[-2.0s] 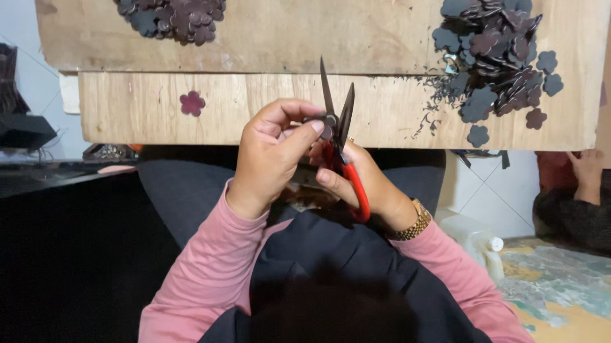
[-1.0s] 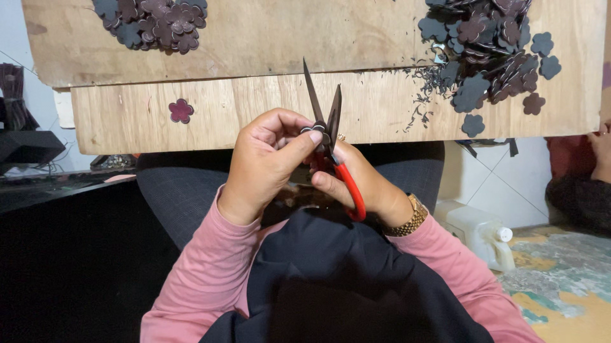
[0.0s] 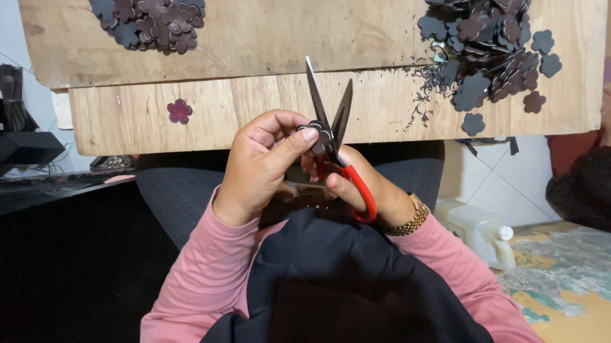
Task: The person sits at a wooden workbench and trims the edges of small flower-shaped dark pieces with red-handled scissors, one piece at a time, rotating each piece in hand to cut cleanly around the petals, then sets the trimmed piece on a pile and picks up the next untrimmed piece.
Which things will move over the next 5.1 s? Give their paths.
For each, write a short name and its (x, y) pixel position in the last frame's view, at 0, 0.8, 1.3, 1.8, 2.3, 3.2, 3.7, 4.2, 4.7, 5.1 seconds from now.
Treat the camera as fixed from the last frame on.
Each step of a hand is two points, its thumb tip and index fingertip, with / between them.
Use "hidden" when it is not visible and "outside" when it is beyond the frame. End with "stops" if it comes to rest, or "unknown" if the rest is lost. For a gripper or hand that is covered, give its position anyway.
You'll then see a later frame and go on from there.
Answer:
red-handled scissors: (333, 154) (358, 159) (359, 151) (358, 147) (357, 152) stops
dark brown flower piece: (316, 136) (348, 144) (354, 133) (351, 128) (344, 132) (336, 127) (328, 123) (325, 118) (328, 110) (331, 111)
left hand: (310, 135)/(313, 132) (347, 140)/(345, 139) (350, 128)/(350, 126) (347, 123)/(346, 121) (342, 126)/(343, 123) (337, 125)/(338, 122) (333, 122)/(336, 119) (332, 121)/(332, 115) (330, 112)/(329, 109) (332, 112)/(331, 110)
right hand: (334, 184)/(308, 164) (352, 184)/(335, 163) (357, 171)/(336, 158) (356, 164)/(337, 160) (357, 170)/(344, 169) (357, 173)/(348, 177) (352, 174)/(347, 176) (350, 174)/(350, 178) stops

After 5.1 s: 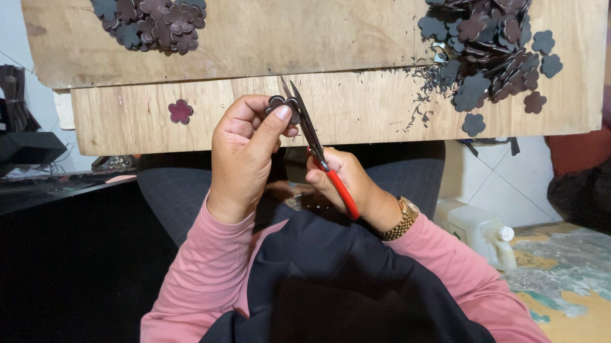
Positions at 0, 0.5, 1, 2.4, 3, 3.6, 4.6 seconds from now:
red-handled scissors: (318, 155) (327, 157) (340, 162) (358, 161) (368, 158) (338, 164) (340, 166)
dark brown flower piece: (283, 110) (298, 117) (315, 124) (344, 132) (349, 123) (322, 131) (319, 131)
left hand: (283, 110)/(283, 108) (301, 121)/(296, 114) (316, 128)/(314, 122) (345, 135)/(346, 132) (344, 132)/(340, 124) (322, 137)/(316, 131) (318, 135)/(313, 126)
right hand: (309, 177)/(317, 178) (325, 180)/(322, 179) (343, 192)/(324, 179) (358, 197)/(337, 170) (375, 197)/(345, 181) (332, 202)/(320, 169) (344, 194)/(332, 184)

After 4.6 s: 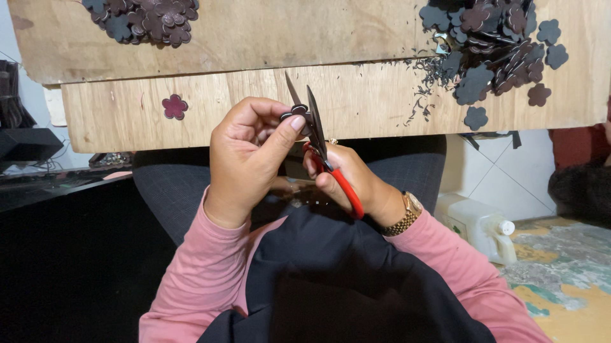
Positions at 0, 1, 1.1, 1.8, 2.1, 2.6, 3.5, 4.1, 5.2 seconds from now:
red-handled scissors: (321, 154) (328, 161) (330, 163) (334, 161) (337, 161) (414, 115) (414, 104) (410, 108) (489, 85)
dark brown flower piece: (297, 118) (299, 146) (305, 144) (312, 135) (310, 134) (294, 128) hidden hidden hidden
left hand: (296, 122)/(291, 113) (299, 148)/(294, 130) (300, 153)/(294, 137) (289, 141)/(305, 125) (293, 141)/(303, 126) (287, 132)/(286, 118) (287, 120)/(233, 86) (362, 129)/(342, 88) (388, 128)/(387, 91)
right hand: (322, 181)/(315, 173) (308, 179)/(305, 164) (311, 182)/(308, 166) (316, 186)/(309, 157) (319, 183)/(317, 159) (385, 116)/(375, 126) (383, 101)/(379, 113) (379, 105)/(374, 118) (463, 79)/(480, 75)

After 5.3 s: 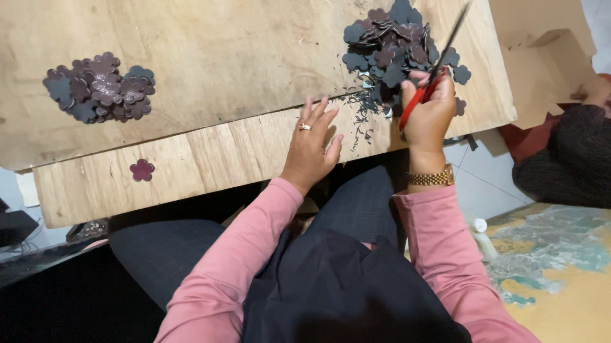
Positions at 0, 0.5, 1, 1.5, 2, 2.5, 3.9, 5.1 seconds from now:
red-handled scissors: (433, 74) (402, 86) (379, 109) (397, 106) (398, 111) (361, 124) (307, 184) (306, 177)
dark brown flower piece: hidden (356, 119) (320, 119) (316, 123) (329, 130) (299, 138) (288, 148) (282, 141)
dark brown flower piece: hidden hidden (324, 115) (346, 117) hidden hidden hidden hidden
left hand: (340, 137)/(335, 107) (356, 136)/(350, 104) (316, 133)/(328, 99) (313, 134)/(319, 102) (323, 139)/(324, 125) (286, 139)/(288, 127) (284, 161)/(257, 113) (283, 154)/(252, 113)
right hand: (401, 72)/(421, 70) (360, 95)/(377, 96) (336, 123)/(355, 118) (350, 125)/(371, 120) (351, 132)/(367, 131) (321, 151)/(337, 142) (307, 219)/(284, 178) (302, 203)/(292, 191)

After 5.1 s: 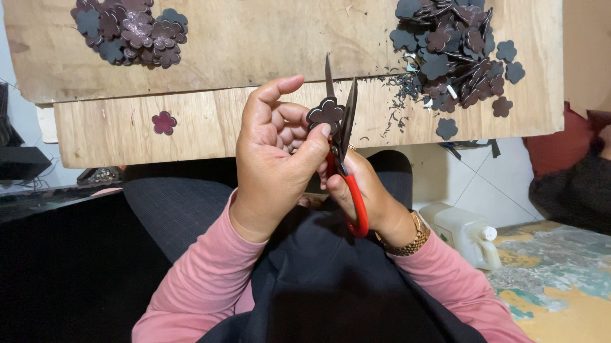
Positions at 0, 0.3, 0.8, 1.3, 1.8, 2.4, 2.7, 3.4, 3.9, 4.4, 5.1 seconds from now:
red-handled scissors: (340, 158) (338, 160) (338, 165) (334, 159) (333, 165) (336, 162) (337, 160) (329, 172) (329, 169) (330, 169) (343, 158)
dark brown flower piece: (326, 115) (323, 117) (319, 120) (316, 116) (318, 118) (327, 125) (331, 120) (319, 131) (320, 132) (323, 130) (318, 105)
left hand: (325, 130)/(298, 80) (322, 131)/(297, 81) (317, 131)/(290, 75) (311, 127)/(288, 84) (314, 129)/(316, 132) (320, 137)/(321, 139) (325, 139)/(326, 141) (305, 146)/(305, 151) (305, 146)/(303, 151) (312, 146)/(313, 152) (310, 125)/(313, 118)
right hand: (334, 185)/(320, 170) (333, 186)/(321, 171) (336, 189)/(325, 178) (330, 185)/(326, 181) (343, 195)/(316, 184) (337, 192)/(320, 181) (338, 185)/(321, 179) (336, 207)/(314, 189) (338, 199)/(322, 195) (339, 200)/(317, 187) (333, 187)/(324, 176)

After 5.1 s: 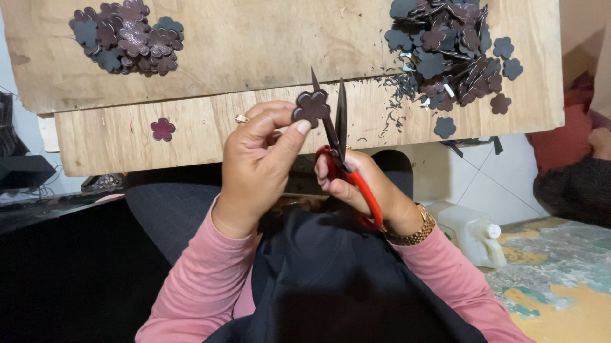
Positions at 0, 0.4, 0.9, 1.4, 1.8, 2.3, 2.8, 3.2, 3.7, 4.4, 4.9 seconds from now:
red-handled scissors: (339, 159) (391, 119) (397, 122) (343, 144) (320, 170) (317, 172) (317, 173) (318, 176) (317, 170) stops
dark brown flower piece: (311, 109) (327, 118) (322, 133) (301, 117) (294, 128) (297, 134) (296, 138) (297, 140) (298, 136) (308, 128) (305, 114)
left hand: (304, 129)/(307, 122) (317, 137)/(318, 132) (312, 147)/(316, 141) (300, 128)/(302, 121) (295, 138)/(302, 138) (296, 148)/(301, 142) (296, 152)/(303, 148) (295, 156)/(302, 152) (296, 149)/(301, 144) (304, 142)/(308, 148) (289, 127)/(295, 131)
right hand: (330, 188)/(322, 178) (342, 135)/(350, 121) (336, 140)/(351, 123) (316, 168)/(318, 145) (309, 198)/(300, 162) (308, 198)/(304, 182) (317, 202)/(304, 185) (316, 205)/(307, 190) (312, 193)/(315, 193) (325, 194)/(308, 191) (320, 200)/(309, 190)

